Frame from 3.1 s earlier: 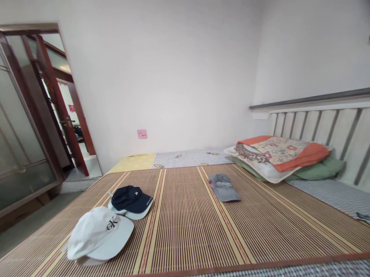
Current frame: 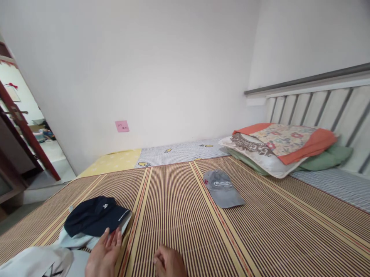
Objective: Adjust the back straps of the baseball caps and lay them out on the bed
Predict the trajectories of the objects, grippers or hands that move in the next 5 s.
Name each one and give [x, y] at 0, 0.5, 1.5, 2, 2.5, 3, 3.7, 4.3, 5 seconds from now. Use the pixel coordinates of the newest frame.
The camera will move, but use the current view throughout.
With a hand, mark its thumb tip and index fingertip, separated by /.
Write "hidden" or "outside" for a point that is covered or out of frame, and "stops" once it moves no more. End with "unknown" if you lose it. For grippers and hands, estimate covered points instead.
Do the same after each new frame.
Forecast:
navy baseball cap: [97, 216] [98, 204] [187, 208] [175, 225] [179, 234] [181, 236] [182, 244] [182, 245] [187, 244]
left hand: [112, 232]/[106, 230] [113, 226]/[105, 226] [177, 234]/[176, 218] [156, 224]/[157, 213] [157, 227]/[158, 220] [157, 228]/[160, 220] [156, 232]/[159, 226] [154, 231]/[162, 225] [157, 224]/[172, 219]
right hand: [155, 258]/[154, 263] [152, 257]/[154, 265] [203, 206]/[196, 203] [193, 216]/[190, 213] [198, 221]/[192, 212] [201, 221]/[195, 216] [199, 217]/[187, 223] [203, 209]/[191, 207] [204, 211]/[190, 216]

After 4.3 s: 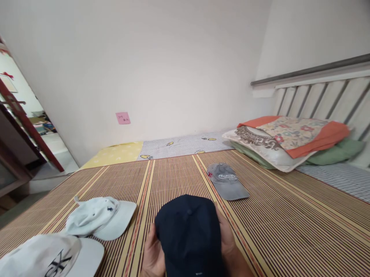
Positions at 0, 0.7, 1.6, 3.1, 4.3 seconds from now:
navy baseball cap: [189, 236] [194, 235] [189, 230] [173, 228] [179, 221]
left hand: [160, 222]/[169, 216] [162, 215]/[179, 210] [163, 216]/[168, 209] [141, 216]/[143, 203] [173, 230]/[180, 225]
right hand: [210, 201]/[197, 199] [211, 203]/[195, 208] [211, 198]/[199, 194] [199, 215]/[194, 202] [183, 227]/[181, 216]

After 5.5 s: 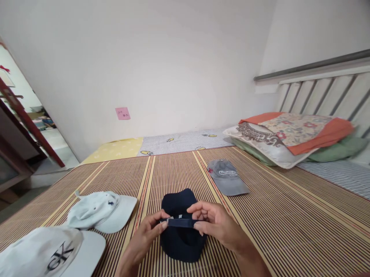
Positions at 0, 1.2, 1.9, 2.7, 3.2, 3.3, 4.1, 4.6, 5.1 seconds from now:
left hand: [169, 221]/[171, 223] [166, 223]/[168, 230] [169, 224]/[170, 233] [172, 227]/[173, 234] [175, 229]/[175, 235] [176, 230]/[176, 235] [179, 231]/[176, 238] [180, 229]/[176, 233] [181, 227]/[177, 234]
right hand: [194, 226]/[188, 214] [187, 230]/[185, 229] [184, 227]/[185, 237] [185, 231]/[188, 240] [185, 231]/[188, 244] [185, 232]/[187, 242] [191, 235]/[189, 242] [190, 232]/[187, 229] [194, 232]/[194, 238]

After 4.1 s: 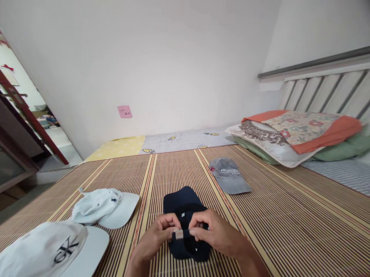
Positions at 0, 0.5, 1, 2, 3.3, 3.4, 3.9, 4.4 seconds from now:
left hand: [182, 228]/[178, 234] [182, 226]/[178, 230] [183, 224]/[179, 231] [171, 211]/[174, 226] [178, 227]/[173, 222] [180, 225]/[175, 222] [182, 226]/[175, 225] [182, 227]/[176, 225]
right hand: [193, 232]/[191, 239] [193, 229]/[189, 226] [196, 229]/[196, 235] [205, 226]/[203, 228] [194, 225]/[192, 225] [191, 229]/[190, 234] [192, 229]/[194, 238] [193, 229]/[195, 238]

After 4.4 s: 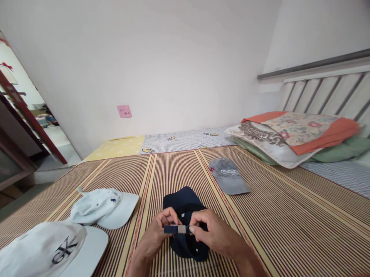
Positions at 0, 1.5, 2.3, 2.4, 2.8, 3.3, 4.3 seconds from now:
navy baseball cap: [186, 221] [185, 222] [185, 224] [184, 224] [184, 226] [184, 226] [181, 229]
left hand: [182, 228]/[175, 226] [182, 225]/[177, 236] [172, 226]/[169, 228] [171, 225]/[168, 228] [173, 238]/[172, 234] [172, 238]/[167, 239] [156, 230]/[155, 233]
right hand: [193, 229]/[195, 239] [192, 224]/[193, 232] [200, 217]/[201, 225] [200, 218]/[198, 219] [198, 238]/[194, 222] [198, 236]/[197, 230] [208, 226]/[199, 227]

